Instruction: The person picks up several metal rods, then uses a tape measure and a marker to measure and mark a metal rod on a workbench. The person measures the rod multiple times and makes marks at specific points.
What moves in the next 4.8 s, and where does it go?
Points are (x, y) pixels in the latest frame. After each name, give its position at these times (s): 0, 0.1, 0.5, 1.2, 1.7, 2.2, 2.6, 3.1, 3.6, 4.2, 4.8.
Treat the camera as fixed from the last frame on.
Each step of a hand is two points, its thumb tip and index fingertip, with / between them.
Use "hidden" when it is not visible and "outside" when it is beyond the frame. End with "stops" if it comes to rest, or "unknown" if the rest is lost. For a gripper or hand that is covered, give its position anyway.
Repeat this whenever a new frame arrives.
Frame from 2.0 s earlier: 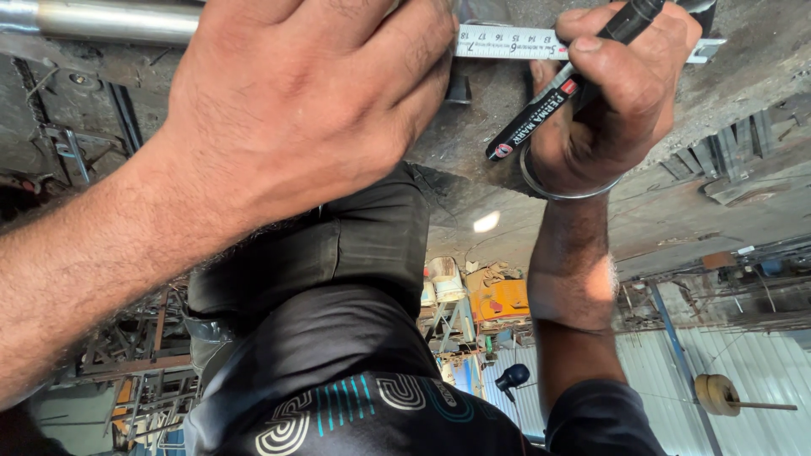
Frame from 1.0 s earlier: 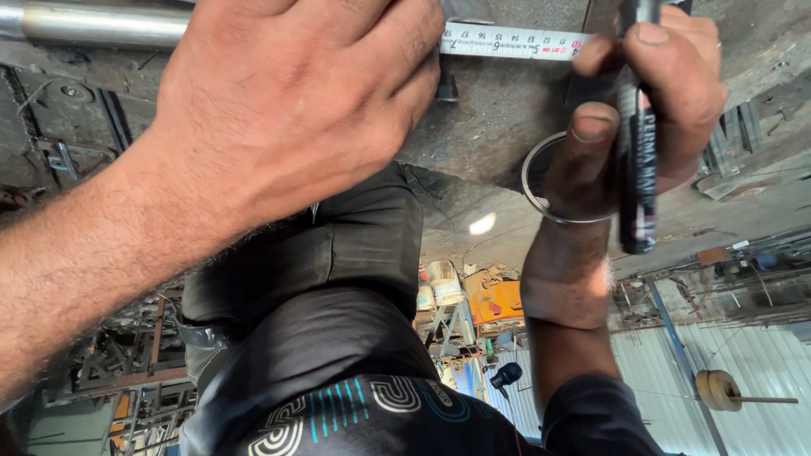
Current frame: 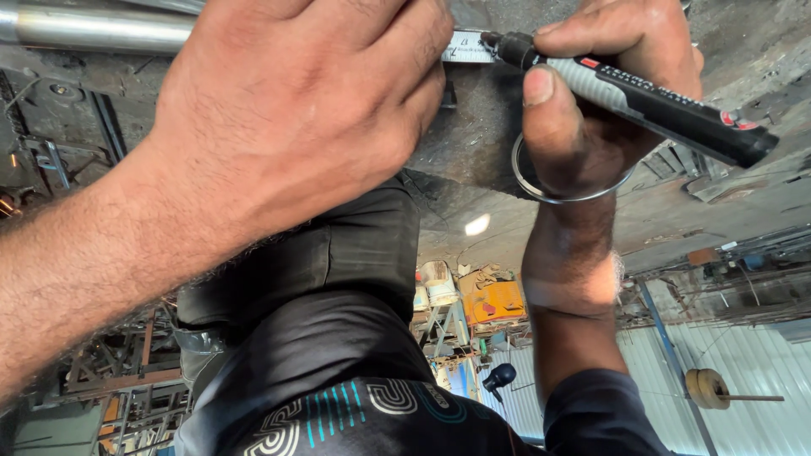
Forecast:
black permanent marker: (630, 98) (630, 98) (627, 98) (624, 96) (618, 92) (630, 81) (625, 80) (645, 76) (546, 192) (648, 257) (672, 207)
tape measure: (464, 47) (465, 47) (466, 46) (467, 46) (464, 46) (464, 46) (463, 45) (470, 45) (454, 155) hidden hidden
steel rod with U-shaped bracket: (155, 32) (155, 32) (155, 32) (155, 32) (155, 32) (155, 32) (155, 32) (155, 32) (155, 32) (155, 32) (413, 35)
left hand: (363, 105)/(368, 62) (366, 105)/(368, 62) (365, 102)/(366, 65) (365, 106)/(366, 66) (365, 98)/(365, 65) (363, 100)/(363, 63) (366, 100)/(367, 63) (367, 98)/(369, 59) (370, 172)/(357, 148) (237, 122)/(228, 119) (326, 56)/(308, 44)
right hand: (532, 70)/(562, 36) (532, 72)/(561, 38) (529, 74)/(554, 39) (526, 72)/(554, 38) (521, 64)/(548, 42) (528, 54)/(556, 35) (519, 53)/(548, 37) (545, 46)/(572, 29) (473, 166)/(509, 135) (608, 225)/(677, 189) (678, 218)/(686, 124)

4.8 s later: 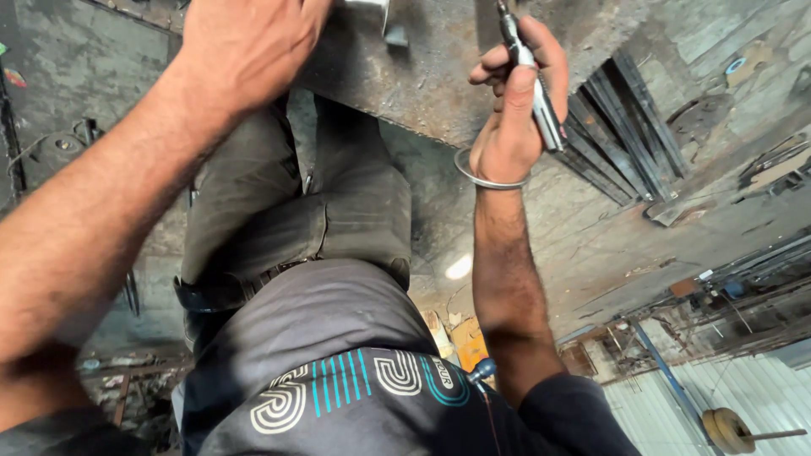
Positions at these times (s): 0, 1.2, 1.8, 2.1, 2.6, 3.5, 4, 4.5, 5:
black permanent marker: (531, 79) outside outside outside outside outside outside (435, 455) (436, 451)
steel rod with U-shaped bracket: (361, 5) (293, 371) (289, 366) (289, 368) stops
left hand: (306, 12)/(294, 7) (260, 417)/(240, 390) (253, 419)/(233, 386) (256, 421)/(230, 387) (250, 421)/(223, 390) (257, 429)/(227, 393) (256, 424)/(230, 390) (256, 424)/(226, 394) (255, 424)/(224, 394)
right hand: (527, 73)/(528, 30) outside outside/(376, 446) outside/(373, 448) (364, 454)/(372, 442) (370, 437)/(379, 430) (372, 434)/(381, 427) (373, 430)/(385, 423) (375, 425)/(388, 420)

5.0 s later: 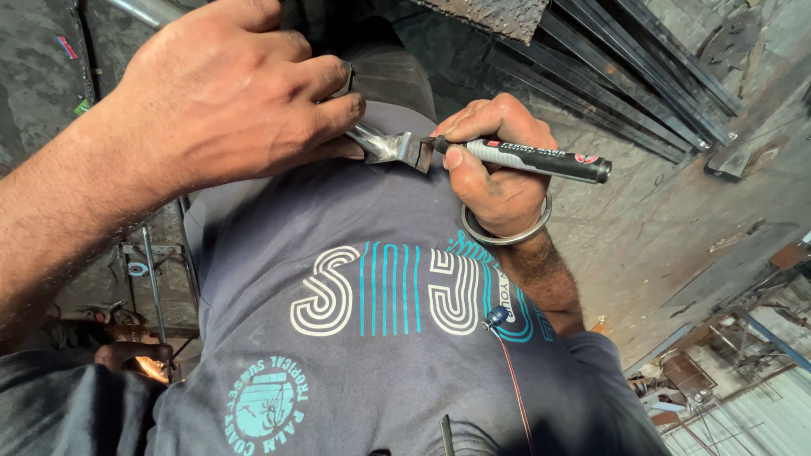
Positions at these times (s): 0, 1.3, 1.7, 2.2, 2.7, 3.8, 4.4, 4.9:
black permanent marker: (517, 156) (515, 161) (516, 154) (518, 156) (523, 155) (618, 187) outside outside
steel rod with U-shaped bracket: (364, 136) (362, 134) (363, 134) (364, 134) (366, 130) (401, 17) outside outside
left hand: (343, 153)/(313, 105) (343, 154)/(311, 107) (343, 153)/(311, 107) (343, 154)/(311, 107) (343, 150)/(313, 103) (421, 60)/outside outside outside
right hand: (452, 149)/(463, 136) (448, 157)/(458, 143) (452, 149)/(463, 136) (454, 149)/(463, 136) (454, 154)/(462, 141) (567, 149)/(600, 116) outside outside

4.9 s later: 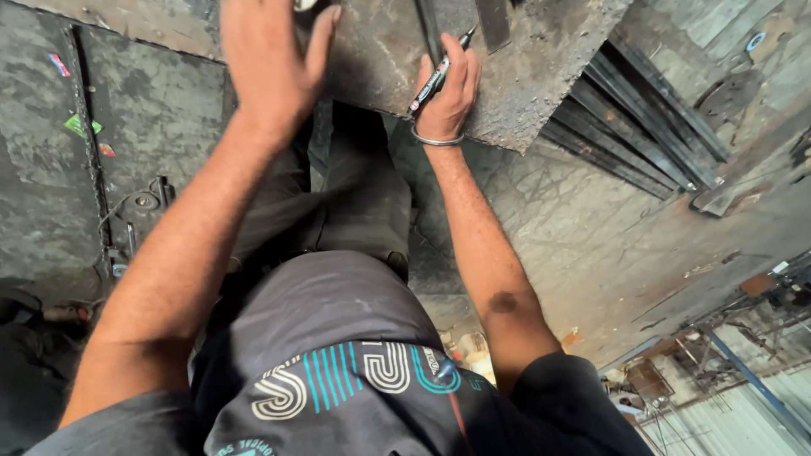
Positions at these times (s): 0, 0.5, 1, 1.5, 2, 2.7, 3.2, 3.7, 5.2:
black permanent marker: (438, 76) (445, 94) outside outside outside outside outside hidden outside
tape measure: (305, 5) (345, 22) (315, 24) outside outside outside outside outside outside
steel rod with U-shaped bracket: (427, 23) (427, 23) (427, 23) (427, 23) (427, 23) outside outside stops
left hand: (335, 20)/outside (374, 63)/(348, 15) (315, 49)/(303, 27) outside outside outside outside outside outside
right hand: (426, 58)/(448, 36) (416, 71)/(447, 41) outside outside outside outside outside outside outside

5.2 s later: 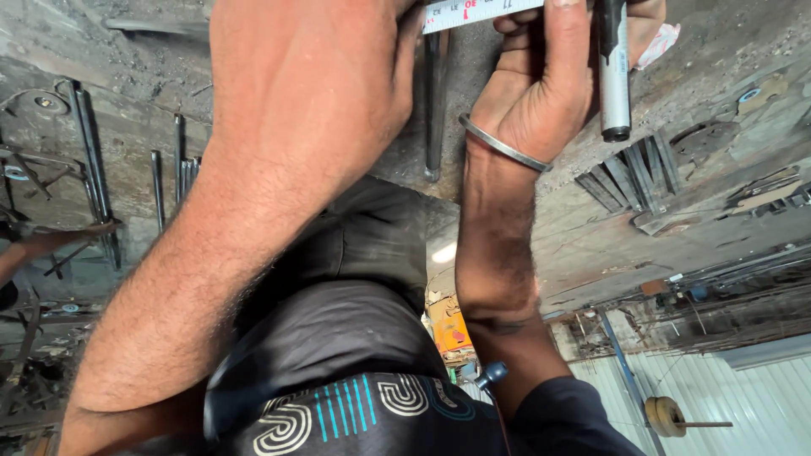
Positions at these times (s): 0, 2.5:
black permanent marker: (613, 57) (618, 89)
left hand: (413, 20)/outside (394, 31)/(390, 11)
right hand: outside (534, 61)/(565, 19)

